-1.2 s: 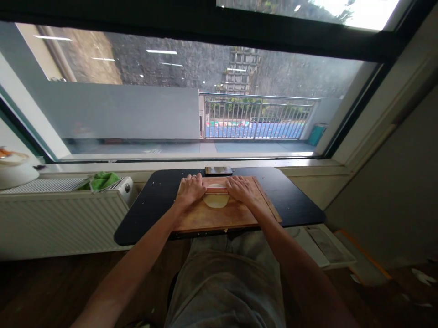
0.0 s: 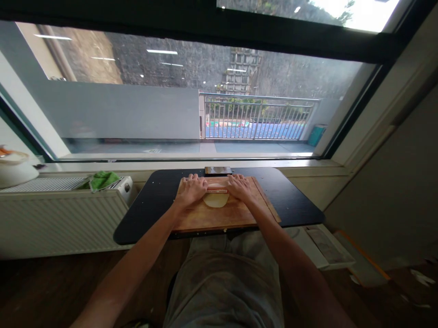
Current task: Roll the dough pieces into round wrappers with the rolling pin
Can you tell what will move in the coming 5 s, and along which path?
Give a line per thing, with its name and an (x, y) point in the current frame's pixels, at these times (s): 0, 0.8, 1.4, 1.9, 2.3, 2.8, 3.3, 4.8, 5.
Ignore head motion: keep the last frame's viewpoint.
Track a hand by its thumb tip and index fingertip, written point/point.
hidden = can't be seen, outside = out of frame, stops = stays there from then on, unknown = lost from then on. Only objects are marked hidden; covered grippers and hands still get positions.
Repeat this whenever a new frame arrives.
left hand: (205, 182)/(202, 184) (207, 178)/(204, 178) (206, 178)/(203, 176) (211, 189)/(209, 186) (215, 189)/(212, 188) (216, 190)/(216, 187) (218, 187)/(218, 188) stops

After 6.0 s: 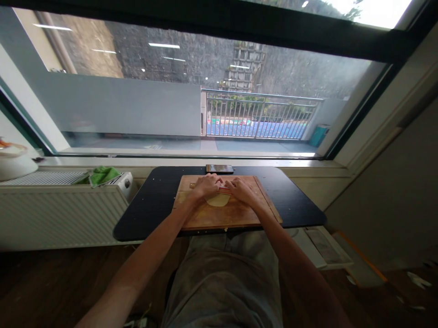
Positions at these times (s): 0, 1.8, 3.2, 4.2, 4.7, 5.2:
left hand: (220, 181)/(221, 183) (226, 180)/(223, 177) (218, 184)/(219, 183) (224, 182)/(219, 180) (224, 176)/(221, 173) (223, 179)/(220, 175)

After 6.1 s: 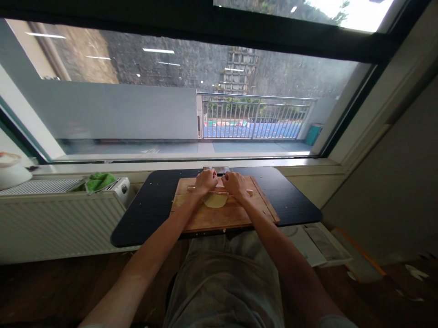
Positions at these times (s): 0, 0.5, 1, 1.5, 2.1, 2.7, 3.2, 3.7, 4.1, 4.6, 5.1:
wooden rolling pin with red and white label: (219, 190) (219, 189) (219, 188) (219, 187) (220, 186) (220, 182) (221, 181) (221, 181) (221, 184) (219, 190) (216, 198)
left hand: (214, 176)/(215, 177) (212, 169)/(213, 172) (212, 169)/(213, 172) (214, 172)/(215, 174) (221, 173)/(216, 167) (222, 172)/(217, 166) unknown
right hand: (224, 175)/(225, 180) (225, 175)/(226, 179) (225, 172)/(226, 177) (225, 172)/(225, 177) (225, 171)/(226, 177) (226, 169)/(227, 174) (228, 173)/(230, 177) (230, 174)/(231, 178) (232, 177)/(233, 181) (235, 184)/(234, 186) (234, 191)/(233, 193)

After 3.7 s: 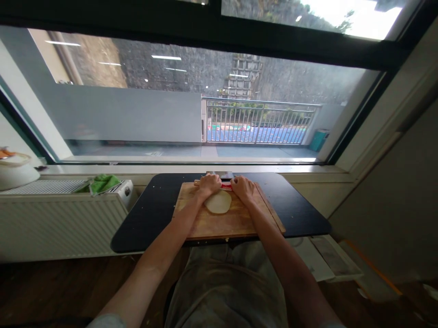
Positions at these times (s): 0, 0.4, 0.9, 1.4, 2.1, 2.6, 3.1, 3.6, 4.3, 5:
wooden rolling pin with red and white label: (224, 186) (225, 189) (222, 196) (219, 204) (218, 203) (217, 196) (218, 192) (219, 197) (223, 217) (222, 213)
left hand: (226, 179)/(222, 173) (224, 185)/(220, 178) (215, 189)/(216, 189) (203, 194)/(204, 198) (202, 197)/(203, 196) (199, 182)/(201, 185) (201, 179)/(202, 182) (204, 191)/(205, 185) (206, 220)/(208, 205) (205, 211)/(207, 196)
right hand: (233, 179)/(234, 183) (236, 182)/(236, 186) (239, 190)/(237, 192) (238, 197)/(236, 199) (234, 191)/(234, 196) (232, 183)/(232, 187) (237, 180)/(236, 183) (239, 191)/(237, 183) (244, 217)/(242, 201) (239, 212)/(236, 197)

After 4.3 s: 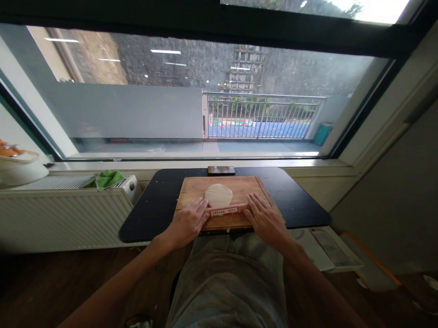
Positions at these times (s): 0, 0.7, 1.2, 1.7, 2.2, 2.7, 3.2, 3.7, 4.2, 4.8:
wooden rolling pin with red and white label: (224, 210) (223, 206) (223, 199) (222, 192) (222, 188) stops
left hand: (208, 213)/(209, 199) (207, 205)/(208, 190) (208, 191)/(207, 182) unknown
right hand: (245, 210)/(243, 195) (240, 205)/(237, 191) (239, 193)/(235, 186) (240, 189)/(236, 182) (239, 178)/(240, 175) (243, 172)/(242, 174) (241, 174)/(241, 176) (240, 173)/(240, 179) (239, 174)/(240, 179) (240, 180)/(239, 184)

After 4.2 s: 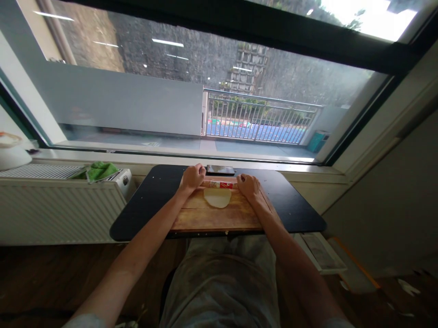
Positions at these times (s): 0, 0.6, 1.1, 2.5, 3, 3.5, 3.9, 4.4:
wooden rolling pin with red and white label: (219, 185) (219, 187) (219, 197) (219, 194) stops
left hand: (202, 168)/(202, 171) (204, 179)/(202, 180) (202, 189)/(199, 191) (208, 189)/(205, 180) (204, 178)/(204, 170) (201, 179)/(205, 179) stops
right hand: (239, 175)/(238, 181) (238, 181)/(238, 185) (237, 191)/(235, 194) (233, 192)/(230, 183) (232, 180)/(228, 172) (235, 179)/(236, 186) (234, 180)/(239, 189) (230, 197)/(232, 192)

